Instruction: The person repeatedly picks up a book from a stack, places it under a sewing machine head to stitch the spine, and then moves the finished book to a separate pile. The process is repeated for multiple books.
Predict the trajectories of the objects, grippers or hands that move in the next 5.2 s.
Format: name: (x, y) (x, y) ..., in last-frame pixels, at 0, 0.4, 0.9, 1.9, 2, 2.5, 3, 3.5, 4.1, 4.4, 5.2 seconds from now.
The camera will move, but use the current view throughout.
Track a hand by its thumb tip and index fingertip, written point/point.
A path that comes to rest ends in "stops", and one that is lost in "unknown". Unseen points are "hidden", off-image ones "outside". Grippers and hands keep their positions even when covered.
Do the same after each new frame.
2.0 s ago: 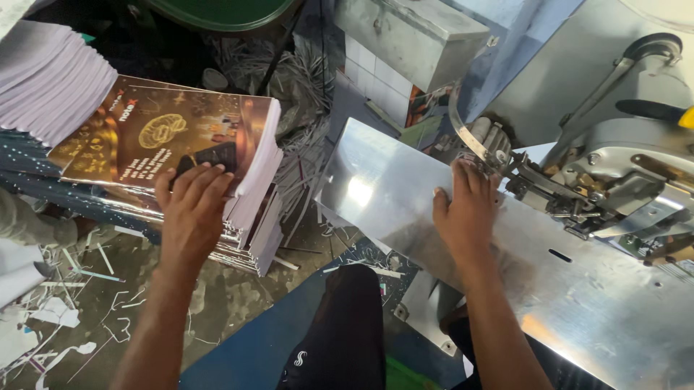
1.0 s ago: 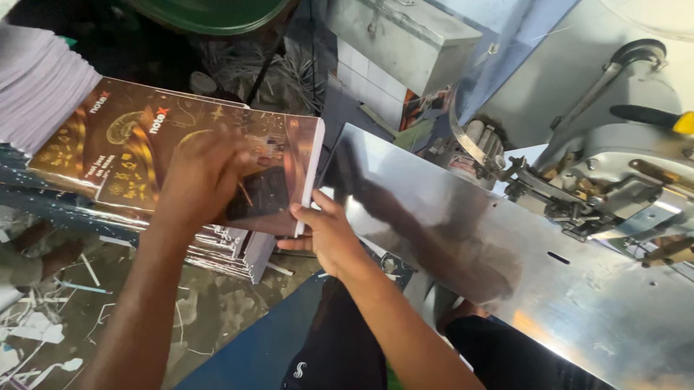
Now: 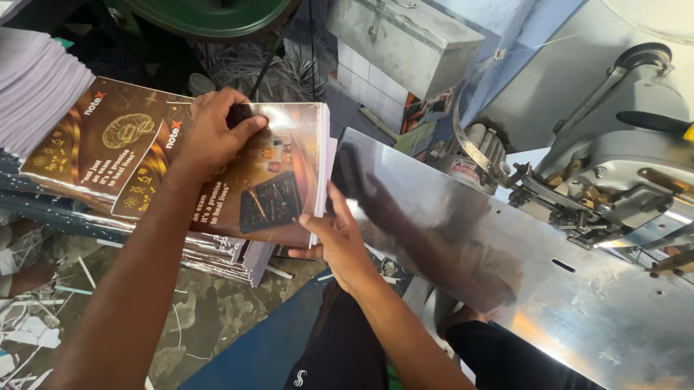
brown noteX notebook with gold brain cover: (226, 171) (241, 172) (296, 172) (357, 167) (359, 167) (375, 179) (389, 193) (392, 200) (407, 211) (418, 219) (467, 248)
left hand: (263, 125)/(247, 111) (280, 124)/(265, 108) (174, 70)/(168, 58) (267, 145)/(258, 90) (273, 136)/(270, 88) (327, 120)/(331, 90) (344, 135)/(340, 112) (345, 145)/(343, 113) (363, 148)/(366, 123) (375, 155)/(377, 131) (425, 176)/(428, 154)
right hand: (306, 218)/(322, 183) (313, 221)/(305, 220) (376, 231)/(363, 230) (445, 201)/(434, 207) (450, 196)/(440, 201) (489, 179)/(460, 179) (474, 193)/(465, 208) (473, 196)/(466, 212) (491, 206)/(487, 241) (508, 215)/(503, 249) (571, 242)/(560, 270)

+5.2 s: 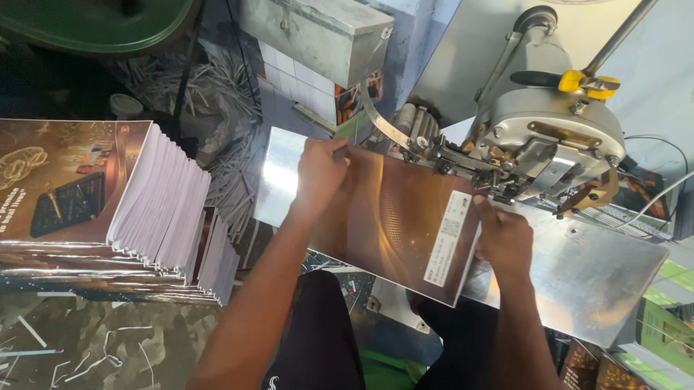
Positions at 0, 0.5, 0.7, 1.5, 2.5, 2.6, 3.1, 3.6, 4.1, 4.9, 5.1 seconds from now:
brown noteX notebook with gold brain cover: (393, 222) (421, 227) (421, 227) (425, 232) (432, 234) (441, 238) (475, 250) (484, 249) (490, 255) (532, 273) (540, 274)
left hand: (345, 160)/(344, 139) (371, 170)/(370, 147) (372, 170)/(372, 148) (377, 174)/(376, 150) (381, 183)/(383, 169) (389, 188)/(392, 172) (419, 200)/(427, 185) (423, 200)/(431, 185) (432, 209)/(441, 190) (466, 231)/(476, 208) (470, 232)/(480, 205)
right hand: (478, 200)/(475, 227) (509, 210)/(506, 239) (510, 216)/(530, 234) (515, 217)/(520, 200) (522, 226)/(529, 205) (530, 229)/(537, 208) (569, 239)/(580, 225) (574, 239)/(586, 226) (578, 237)/(583, 224) (510, 220)/(519, 205) (515, 221)/(524, 203)

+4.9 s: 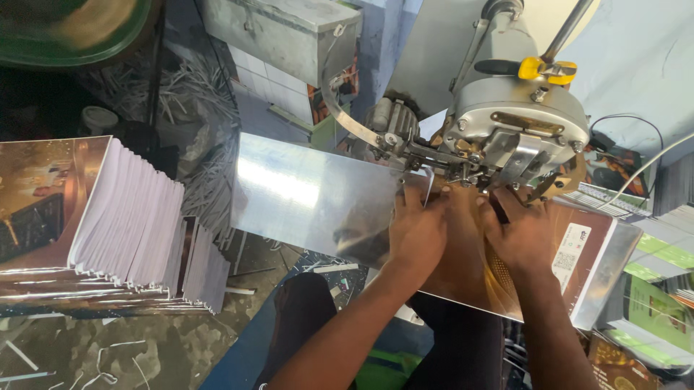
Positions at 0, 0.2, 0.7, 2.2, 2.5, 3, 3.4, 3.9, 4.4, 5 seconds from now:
brown noteX notebook with gold brain cover: (506, 255) (513, 255) (520, 260) (540, 263) (568, 276) outside outside outside outside outside
left hand: (441, 219)/(449, 196) (445, 219)/(452, 192) (450, 218)/(458, 197) (461, 226)/(468, 195) (486, 254)/(483, 225) (611, 294)/(568, 310) outside (607, 277)/(616, 286) (573, 273)/(568, 273) (573, 263)/(568, 260)
right hand: (483, 204)/(491, 189) (486, 206)/(494, 187) (495, 210)/(503, 190) (544, 244)/(545, 204) (568, 255)/(582, 202) (655, 296)/(682, 270) outside (652, 346)/(650, 310) (564, 334)/(597, 300) (629, 368)/(605, 344)

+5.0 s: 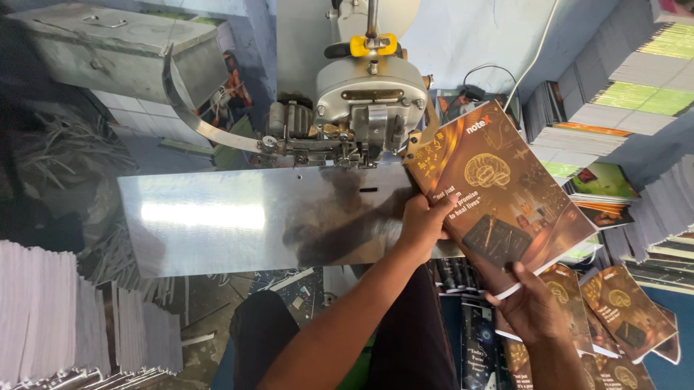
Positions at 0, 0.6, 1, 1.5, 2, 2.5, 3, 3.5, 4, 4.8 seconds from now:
brown noteX notebook with gold brain cover: (499, 199) (538, 201) (632, 226) (688, 307) (662, 304) (628, 311) stops
left hand: (453, 196)/(454, 196) (490, 230)/(488, 229) (500, 221)/(492, 218) (471, 213)/(474, 215) (471, 212)/(474, 214) (475, 213)/(477, 214) (473, 213)/(476, 214) (436, 219)/(434, 209) (338, 220)/(331, 204) (262, 231)/(251, 197)
right hand: (519, 267)/(503, 255) (522, 276)/(521, 264) (587, 296)/(599, 278) (641, 345)/(648, 342) (629, 328)/(619, 331) (568, 355)/(561, 355) (601, 314)/(589, 313) (605, 252)/(608, 244) (463, 218)/(468, 195) (327, 204)/(322, 181)

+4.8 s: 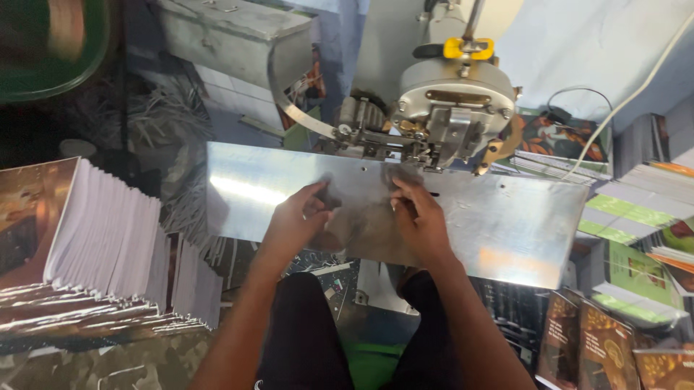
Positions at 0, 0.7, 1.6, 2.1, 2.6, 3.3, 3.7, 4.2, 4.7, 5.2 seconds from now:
brown noteX notebook with gold brain cover: (9, 225) (9, 225) outside outside (18, 221) (79, 224) (102, 217) (100, 215) (154, 212) (176, 189)
left hand: (330, 216)/(324, 182) (153, 232)/(135, 203) (56, 274)/(55, 240) (93, 245)/(92, 228) (129, 250)/(129, 233) (94, 173)/(92, 157) (116, 167)/(110, 160) (108, 164)/(98, 155) (127, 173)/(81, 135) (4, 208)/(71, 184)
right hand: (396, 203)/(396, 179) (400, 201)/(399, 179) (399, 199)/(399, 179) (388, 196)/(390, 175) (198, 224)/(202, 215) (190, 227)/(188, 207) (202, 224)/(197, 203) (199, 232)/(197, 217) (262, 232)/(255, 234) (289, 205)/(279, 205)

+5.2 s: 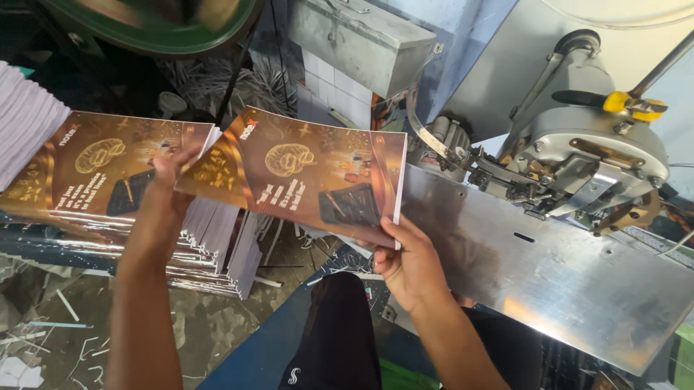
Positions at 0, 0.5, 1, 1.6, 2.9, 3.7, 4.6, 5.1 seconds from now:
brown noteX notebook with gold brain cover: (298, 175) (324, 153) (345, 179) (360, 191) (395, 215) (444, 235) (456, 238) (458, 239)
left hand: (155, 155)/(200, 144) (244, 125)/(242, 100) (304, 115)/(304, 96) (317, 132)/(310, 122) (360, 149)/(353, 133) (403, 166)/(398, 150) (415, 172)/(407, 151) (416, 173)/(411, 156)
right hand: (390, 219)/(379, 216) (419, 185)/(405, 188) (443, 175)/(409, 183) (431, 184)/(425, 196) (480, 207)/(475, 218) (532, 226)/(528, 242) (545, 239)/(559, 215) (545, 240)/(560, 216)

